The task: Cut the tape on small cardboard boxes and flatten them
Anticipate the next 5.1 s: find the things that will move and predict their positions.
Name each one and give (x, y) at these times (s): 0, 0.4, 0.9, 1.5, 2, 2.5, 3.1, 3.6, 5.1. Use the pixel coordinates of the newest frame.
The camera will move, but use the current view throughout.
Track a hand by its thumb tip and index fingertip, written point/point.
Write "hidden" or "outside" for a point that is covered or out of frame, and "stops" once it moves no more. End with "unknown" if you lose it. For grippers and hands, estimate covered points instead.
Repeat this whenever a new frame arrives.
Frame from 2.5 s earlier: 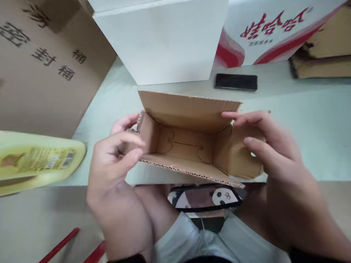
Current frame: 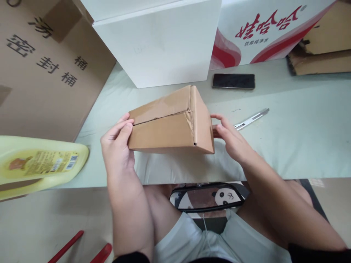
small taped cardboard box: (173, 123) (175, 84) (202, 119) (193, 128) (198, 127) (198, 127) (198, 127) (202, 127) (199, 128)
silver utility knife: (252, 119) (252, 119) (252, 119) (252, 119) (252, 119) (233, 117) (243, 113) (277, 124) (240, 137)
left hand: (132, 121)/(130, 122) (133, 117)/(157, 119) (188, 143)/(185, 159) (181, 136)/(176, 119) (186, 140)/(179, 119) (186, 140)/(179, 119) (186, 140)/(179, 119) (191, 141)/(196, 125) (190, 141)/(192, 124)
right hand: (216, 125)/(207, 116) (227, 158)/(221, 111) (226, 141)/(211, 128) (210, 146)/(199, 138) (233, 118)/(228, 117) (230, 127)/(230, 130) (242, 116)/(241, 110) (249, 138)/(257, 126) (236, 144)/(247, 141)

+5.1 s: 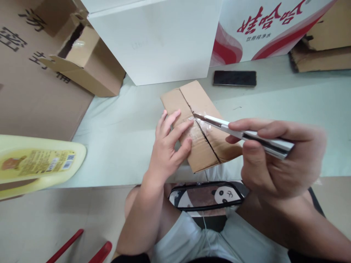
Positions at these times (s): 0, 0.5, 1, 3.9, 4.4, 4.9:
small taped cardboard box: (200, 126) (200, 126) (200, 126) (201, 126) (183, 128) (193, 127)
silver utility knife: (244, 134) (245, 136) (246, 138) (300, 95) (232, 111) (230, 117)
left hand: (190, 139)/(192, 122) (190, 139)/(193, 122) (191, 138)/(194, 123) (188, 136)/(190, 122) (172, 132)/(165, 127) (173, 128)/(161, 121)
right hand: (239, 143)/(251, 139) (232, 143)/(242, 138) (237, 144)/(239, 135) (288, 94)/(288, 98) (232, 117)/(240, 118) (229, 119)/(230, 118)

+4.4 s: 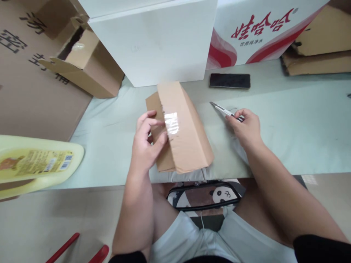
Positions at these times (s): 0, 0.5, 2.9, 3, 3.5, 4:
small taped cardboard box: (180, 128) (190, 127) (224, 115) (225, 115) (222, 111) (223, 111)
left hand: (169, 132)/(163, 127) (170, 128)/(159, 122) (182, 129)/(182, 128) (182, 129)/(182, 128) (182, 129)/(182, 129) (184, 132)/(184, 127)
right hand: (227, 118)/(235, 119) (225, 119)/(225, 119) (264, 105)/(261, 104) (272, 104)/(262, 103) (261, 115)/(244, 109) (261, 116)/(245, 105)

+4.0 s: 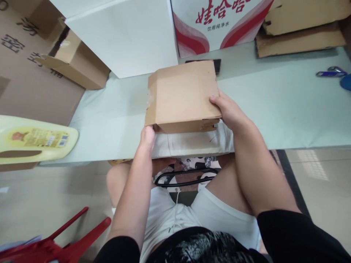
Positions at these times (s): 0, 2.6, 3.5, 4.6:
small taped cardboard box: (184, 96) hidden (177, 104) (199, 63)
right hand: (208, 98)/(200, 90) (214, 90)/(202, 102) (210, 96)/(211, 87) (211, 91)/(210, 82)

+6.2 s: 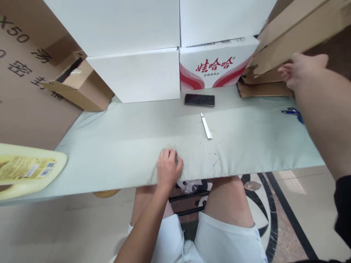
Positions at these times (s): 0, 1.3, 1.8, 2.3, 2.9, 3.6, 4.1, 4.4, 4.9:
small cardboard box with notched tabs: (83, 86) (83, 86) (92, 100) (112, 110) (149, 128) (144, 132) (155, 128) (156, 130) (166, 131)
left hand: (176, 158)/(177, 157) (130, 167)/(129, 160) (130, 168)/(130, 160) (129, 166)/(127, 158) (129, 163)/(127, 157) (128, 164)/(128, 158) (129, 163)/(128, 158) (128, 162)/(128, 157) (160, 113)/(154, 97)

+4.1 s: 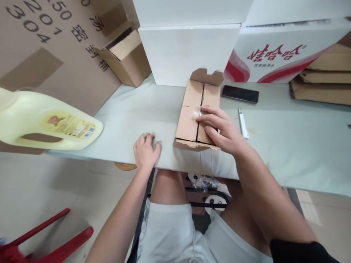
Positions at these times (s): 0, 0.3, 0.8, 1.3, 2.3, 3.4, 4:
small cardboard box with notched tabs: (199, 111) (199, 113) (209, 117) (215, 121) (214, 136) (229, 140) (208, 137)
left hand: (156, 142)/(155, 137) (156, 141)/(156, 137) (206, 96)/(204, 76) (210, 101)/(203, 73) (192, 105)/(193, 98) unknown
right hand: (205, 127)/(193, 123) (208, 127)/(194, 123) (220, 128)/(211, 128) (247, 129)/(255, 126) (241, 163)/(233, 151) (240, 141)/(233, 103) (230, 141)/(213, 128)

